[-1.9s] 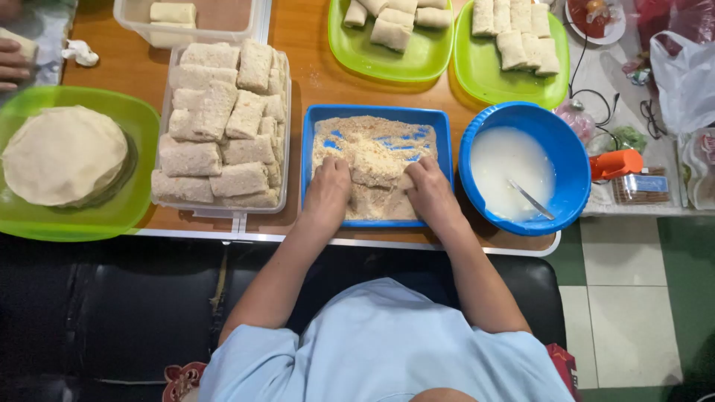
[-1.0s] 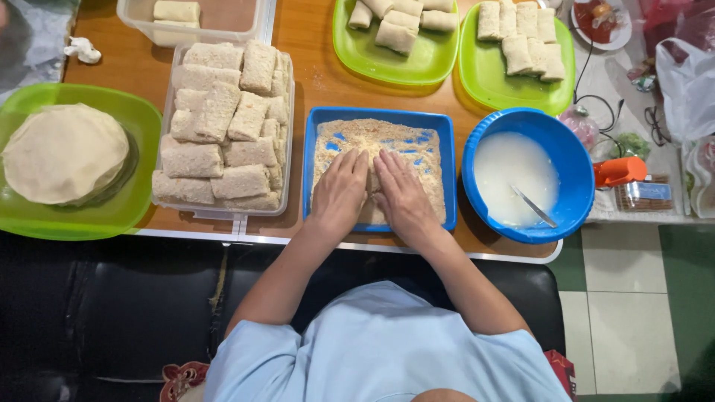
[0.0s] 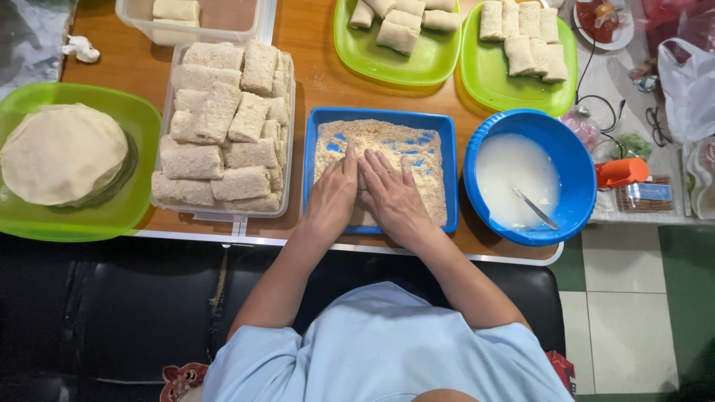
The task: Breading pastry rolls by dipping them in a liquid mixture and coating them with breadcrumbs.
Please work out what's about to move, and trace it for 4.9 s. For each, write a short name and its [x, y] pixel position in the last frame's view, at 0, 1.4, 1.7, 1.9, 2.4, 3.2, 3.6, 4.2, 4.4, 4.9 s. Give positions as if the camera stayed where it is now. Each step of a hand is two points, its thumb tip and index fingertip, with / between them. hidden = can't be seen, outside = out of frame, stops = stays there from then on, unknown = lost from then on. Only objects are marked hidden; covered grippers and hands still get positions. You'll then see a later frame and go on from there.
breadcrumb-coated pastry roll: [362, 179] [378, 169] [377, 172] [377, 169] [375, 170] [368, 174] [365, 168] [380, 167] [386, 166] [393, 175]
left hand: [344, 179]/[347, 142] [366, 173]/[371, 154] [363, 196]/[364, 142] [360, 189]/[360, 140] [365, 199]/[347, 151] [347, 174]/[346, 158] [353, 177]/[357, 149] [363, 171]/[366, 161] [372, 173]/[375, 158] [378, 172]/[382, 163]
right hand: [362, 197]/[362, 158] [386, 181]/[379, 157] [378, 207]/[380, 148] [380, 196]/[387, 143] [395, 211]/[411, 189] [377, 172]/[369, 157] [372, 182]/[368, 151] [379, 192]/[386, 157] [391, 182]/[396, 159] [398, 197]/[399, 170]

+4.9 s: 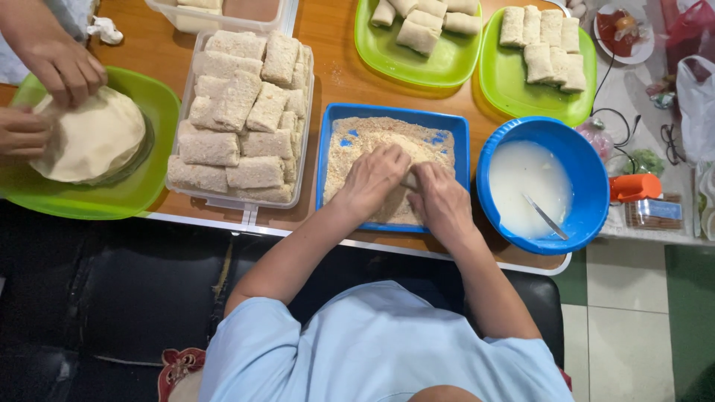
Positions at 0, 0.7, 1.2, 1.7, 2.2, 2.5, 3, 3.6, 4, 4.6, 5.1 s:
breadcrumb-coated pastry roll: [408, 175] [412, 180] [396, 170] [399, 172] [403, 173] [390, 169] [394, 171] [398, 159] [407, 163] [404, 161] [402, 159]
left hand: [393, 172]/[398, 163] [392, 174]/[396, 169] [377, 172]/[387, 152] [371, 206]/[364, 161] [362, 178]/[365, 169] [377, 172]/[383, 158] [379, 185]/[388, 154] [362, 185]/[370, 160] [366, 181]/[368, 164] [387, 168]/[396, 138] [362, 185]/[372, 153]
right hand: [411, 198]/[414, 171] [434, 188]/[433, 177] [400, 182]/[401, 156] [412, 213]/[417, 191] [379, 201]/[376, 185] [397, 181]/[391, 164] [398, 190]/[398, 159] [408, 171]/[410, 146] [380, 213]/[387, 185] [400, 171]/[397, 150] [400, 193]/[399, 176]

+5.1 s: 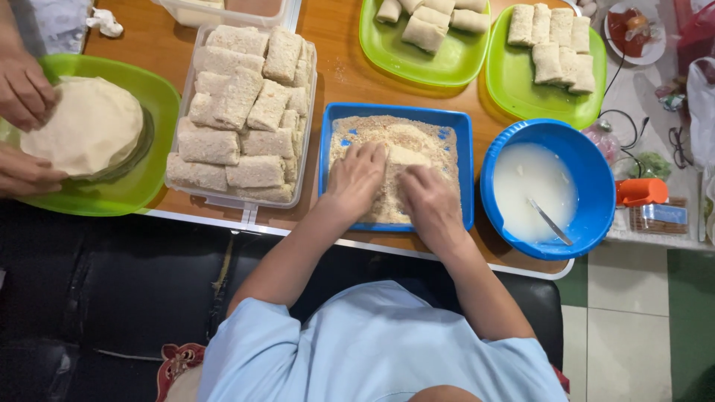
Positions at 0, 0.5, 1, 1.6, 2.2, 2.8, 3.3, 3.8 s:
left hand: [363, 184]/[375, 153] [377, 174]/[377, 161] [393, 168]/[404, 149] [392, 174]/[401, 157] [393, 187]/[400, 157] [406, 169]/[390, 149] [400, 153]/[387, 144] [375, 170]/[381, 145]
right hand: [402, 194]/[401, 177] [389, 195]/[384, 186] [409, 185]/[413, 148] [404, 194]/[410, 155] [403, 199]/[405, 159] [411, 174]/[428, 142] [390, 214]/[402, 178] [398, 184]/[387, 172]

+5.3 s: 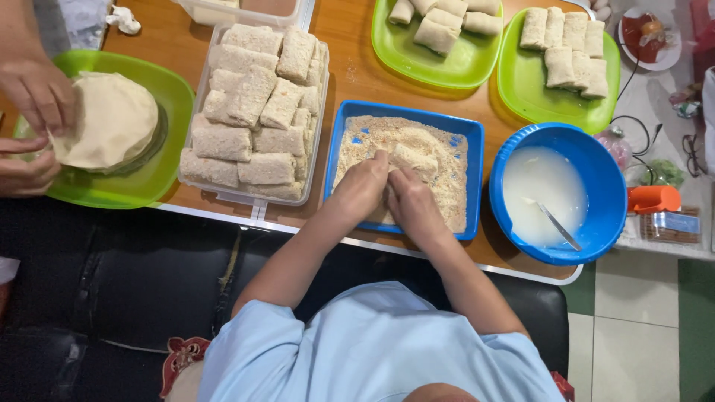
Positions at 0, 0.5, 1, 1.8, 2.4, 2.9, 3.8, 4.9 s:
breadcrumb-coated pastry roll: [413, 161] [414, 162] [414, 163] [402, 165] [407, 167] [410, 168] [412, 176] [408, 169]
left hand: [376, 175]/[378, 165] [399, 163]/[408, 136] [383, 175]/[398, 137] [392, 169]/[395, 153] [395, 164]/[405, 136] [395, 166]/[404, 151] [401, 181]/[405, 161] [389, 179]/[400, 161]
right hand: [390, 188]/[389, 183] [409, 180]/[411, 146] [416, 187]/[429, 158] [406, 171]/[398, 160] [402, 183]/[407, 146] [403, 189]/[412, 150] [408, 198]/[415, 166] [402, 198]/[399, 189]

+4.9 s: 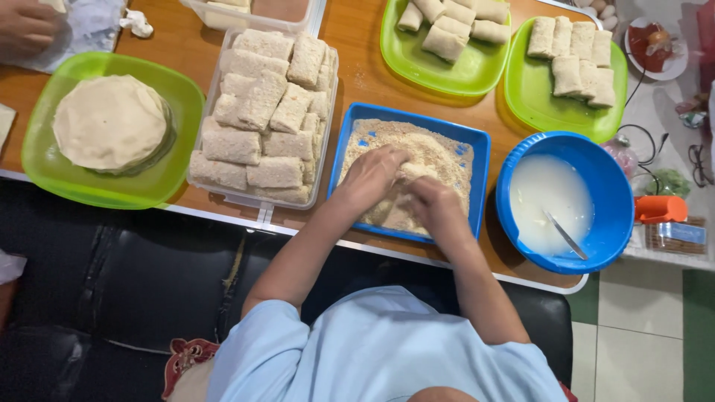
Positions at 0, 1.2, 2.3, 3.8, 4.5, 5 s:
left hand: [395, 182]/[406, 165] [381, 194]/[378, 162] [396, 174]/[405, 163] [399, 161]/[409, 145] [399, 191]/[413, 166] [394, 202]/[404, 162]
right hand: [408, 201]/[405, 192] [393, 222]/[394, 194] [413, 194]/[415, 166] [408, 177]/[413, 149] [414, 191]/[416, 168] [419, 224]/[443, 179]

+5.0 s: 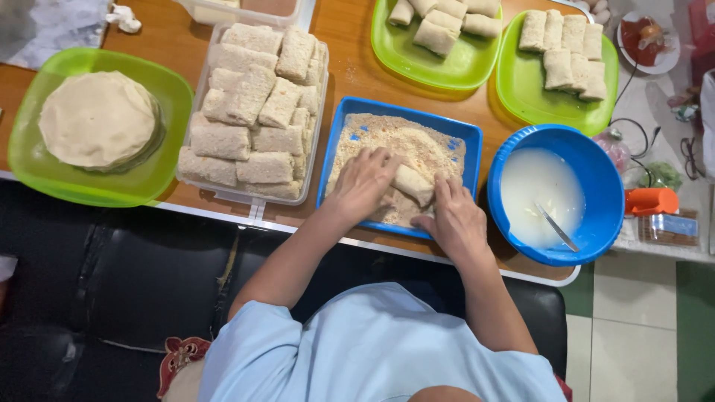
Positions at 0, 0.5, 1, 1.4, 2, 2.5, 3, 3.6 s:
breadcrumb-coated pastry roll: [410, 182] [408, 185] [400, 177] [410, 170] [403, 146] [400, 147] [408, 154] [418, 168]
left hand: [390, 201]/[399, 160] [382, 178]/[380, 152] [401, 180]/[386, 168] [399, 176]/[387, 154] [389, 150]/[386, 127] [391, 147]/[389, 125] [405, 167]/[409, 140] [402, 184]/[404, 146]
right hand: [416, 222]/[438, 176] [437, 184]/[440, 178] [398, 202]/[409, 167] [414, 179]/[421, 160] [394, 175]/[410, 144] [444, 169]/[441, 157] [408, 176]/[421, 146] [413, 185]/[422, 160]

